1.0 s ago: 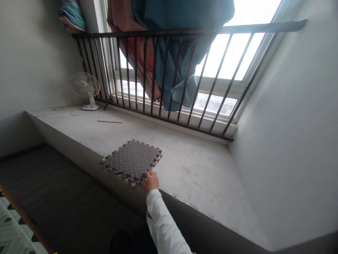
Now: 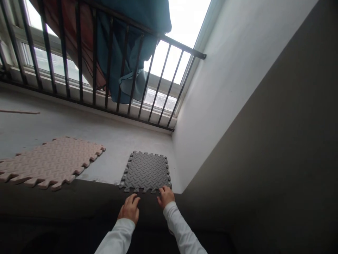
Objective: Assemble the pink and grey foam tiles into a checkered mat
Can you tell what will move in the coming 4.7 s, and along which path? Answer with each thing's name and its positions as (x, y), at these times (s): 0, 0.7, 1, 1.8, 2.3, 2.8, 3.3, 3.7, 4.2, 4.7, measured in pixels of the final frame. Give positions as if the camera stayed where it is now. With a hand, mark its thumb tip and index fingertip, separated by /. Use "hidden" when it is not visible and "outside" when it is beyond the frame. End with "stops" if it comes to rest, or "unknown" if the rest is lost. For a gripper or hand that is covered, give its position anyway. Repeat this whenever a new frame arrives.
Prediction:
grey foam puzzle tile: (147, 171) (148, 171) (152, 171) (156, 171) (156, 172) (156, 173) (156, 172) (157, 172) (155, 172) (162, 172)
pink foam puzzle tile: (53, 160) (53, 160) (53, 160) (53, 160) (53, 160) (53, 160) (53, 160) (57, 159) (102, 161) (126, 170)
left hand: (134, 208)/(140, 199) (127, 200)/(123, 191) (128, 202)/(127, 191) (132, 206)/(134, 190) (132, 205)/(135, 189) (133, 204)/(137, 187) (94, 184)/(97, 173) (64, 183)/(60, 180) (123, 172)/(124, 169) (146, 193)/(147, 184)
right hand: (159, 198)/(158, 191) (161, 194)/(160, 188) (164, 195)/(163, 189) (169, 196)/(168, 190) (167, 195)/(167, 190) (169, 189)/(168, 179) stops

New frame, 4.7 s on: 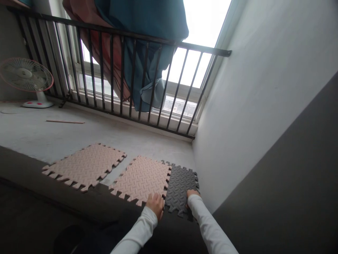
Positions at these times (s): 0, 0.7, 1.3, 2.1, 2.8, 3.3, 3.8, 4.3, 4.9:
pink foam puzzle tile: (143, 179) (136, 175) (132, 172) stops
left hand: (162, 212)/(163, 200) (154, 197)/(158, 189) (149, 192)/(152, 188) (148, 193)/(151, 190) (150, 198)/(152, 189) (155, 189)/(154, 183) (155, 179)/(155, 176) (154, 174)/(158, 169) (158, 177)/(159, 172)
right hand: (190, 211)/(187, 196) (190, 206)/(187, 195) (189, 207)/(187, 194) (189, 210)/(187, 194) (187, 205)/(186, 194) (191, 211)/(188, 196) (186, 203)/(187, 196) (185, 200)/(186, 196) (185, 199)/(186, 196)

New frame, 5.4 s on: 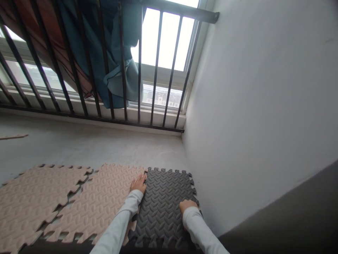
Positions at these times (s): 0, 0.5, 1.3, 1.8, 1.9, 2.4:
pink foam puzzle tile: (29, 201) (29, 201) (24, 202) (53, 195) (81, 187) (154, 186)
left hand: (143, 185)/(146, 174) (150, 182)/(149, 171) (19, 243)/(23, 235) (88, 195)/(86, 188) (108, 195)/(106, 187) outside/(179, 216)

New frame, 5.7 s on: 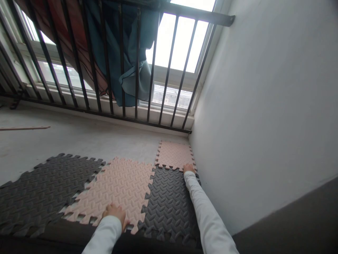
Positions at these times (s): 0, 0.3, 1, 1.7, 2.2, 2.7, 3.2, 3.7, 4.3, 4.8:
left hand: (127, 220)/(122, 212) (127, 219)/(121, 212) (127, 219)/(120, 211) (127, 219)/(120, 210) (127, 218)/(120, 210) (127, 219)/(121, 212) (127, 219)/(120, 212) (127, 219)/(120, 212) (128, 219)/(122, 212) (41, 224)/(38, 219)
right hand: (187, 167)/(183, 168) (183, 171)/(183, 169) (169, 172)/(175, 165) (163, 171)/(169, 164) (160, 172)/(166, 166) (153, 174)/(159, 166) (162, 170)/(170, 164) (179, 172)/(186, 169) (178, 183)/(187, 171) (177, 184)/(186, 171)

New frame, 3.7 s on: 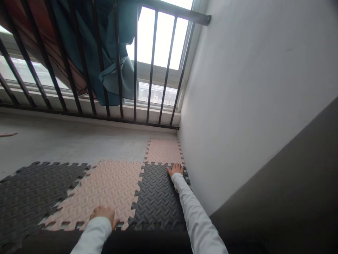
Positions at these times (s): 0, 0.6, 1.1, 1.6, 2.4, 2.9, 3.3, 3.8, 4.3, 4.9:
grey foam puzzle tile: (27, 199) (27, 199) (12, 205) (78, 171) (125, 147) (128, 148) stops
left hand: (117, 219)/(109, 213) (118, 219)/(112, 213) (16, 241)/(12, 237) unknown
right hand: (168, 167)/(175, 164) (167, 177)/(176, 165) (167, 178)/(175, 165) stops

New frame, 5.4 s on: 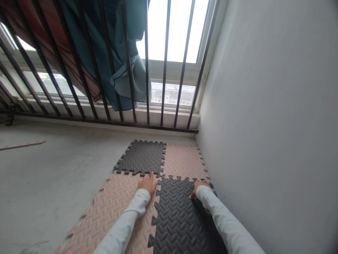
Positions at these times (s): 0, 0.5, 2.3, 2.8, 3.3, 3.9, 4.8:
left hand: (157, 181)/(154, 173) (156, 181)/(152, 175) (139, 185)/(131, 169) (134, 184)/(125, 171) (137, 187)/(126, 174) stops

